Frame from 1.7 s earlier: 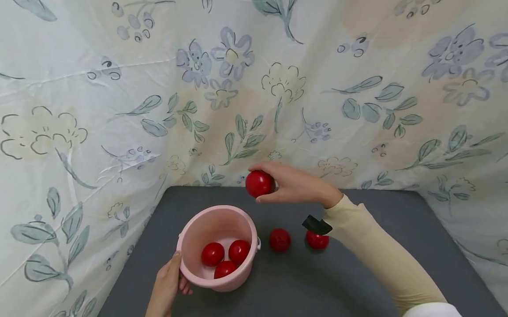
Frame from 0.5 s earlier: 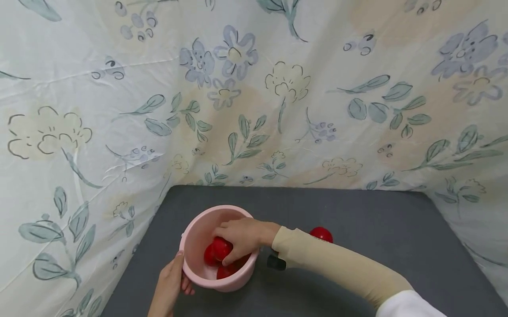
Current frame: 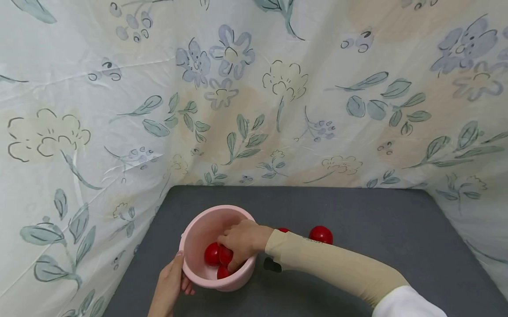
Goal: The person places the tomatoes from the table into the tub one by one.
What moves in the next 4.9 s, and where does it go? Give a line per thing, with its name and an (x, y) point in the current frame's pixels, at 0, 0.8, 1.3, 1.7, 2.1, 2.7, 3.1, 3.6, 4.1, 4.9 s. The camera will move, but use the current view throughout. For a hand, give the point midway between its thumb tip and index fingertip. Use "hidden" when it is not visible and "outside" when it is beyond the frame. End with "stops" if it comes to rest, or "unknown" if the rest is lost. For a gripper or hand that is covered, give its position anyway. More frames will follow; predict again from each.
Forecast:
red tomato: (321, 236) (321, 236) (321, 236) (321, 236) (321, 236) (321, 236) (320, 239) (318, 237) (318, 237) (322, 221)
right hand: (227, 261) (221, 258) (216, 238) (261, 210) (308, 189) (316, 218) (316, 238) (313, 239) (314, 237) (318, 220)

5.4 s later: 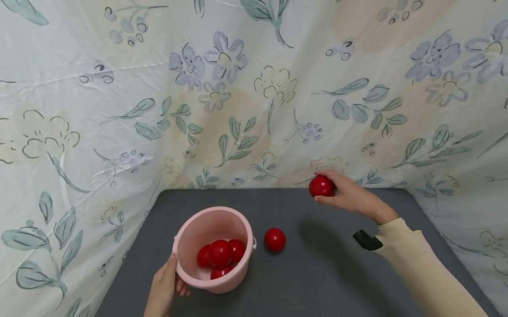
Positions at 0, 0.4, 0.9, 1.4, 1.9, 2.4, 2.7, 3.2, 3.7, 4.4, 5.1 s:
red tomato: (321, 187) (319, 176) (286, 177) (249, 182) (201, 202) (205, 239) (207, 238) (206, 234) (212, 237) (216, 237) (221, 239)
right hand: (318, 188) (314, 177) (283, 179) (244, 185) (198, 209) (201, 246) (202, 244) (204, 237) (211, 242) (207, 238) (255, 197)

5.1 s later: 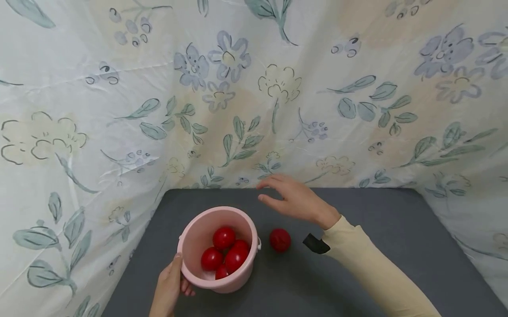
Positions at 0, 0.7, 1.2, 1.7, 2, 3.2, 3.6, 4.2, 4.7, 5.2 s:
red tomato: (279, 240) (279, 240) (278, 239) (279, 238) (279, 238) (278, 215) (282, 170) (262, 180) (229, 201) (220, 226)
right hand: (259, 197) (272, 226) (273, 241) (274, 242) (274, 241) (273, 214) (278, 171) (256, 180) (220, 201) (213, 226)

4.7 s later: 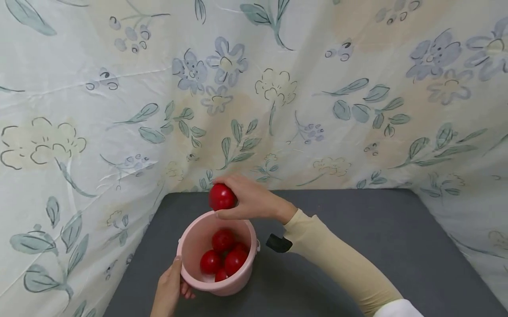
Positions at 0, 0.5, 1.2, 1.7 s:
red tomato: (222, 197) (216, 222) (218, 240) (220, 244)
right hand: (217, 201) (210, 227) (213, 247) (215, 250)

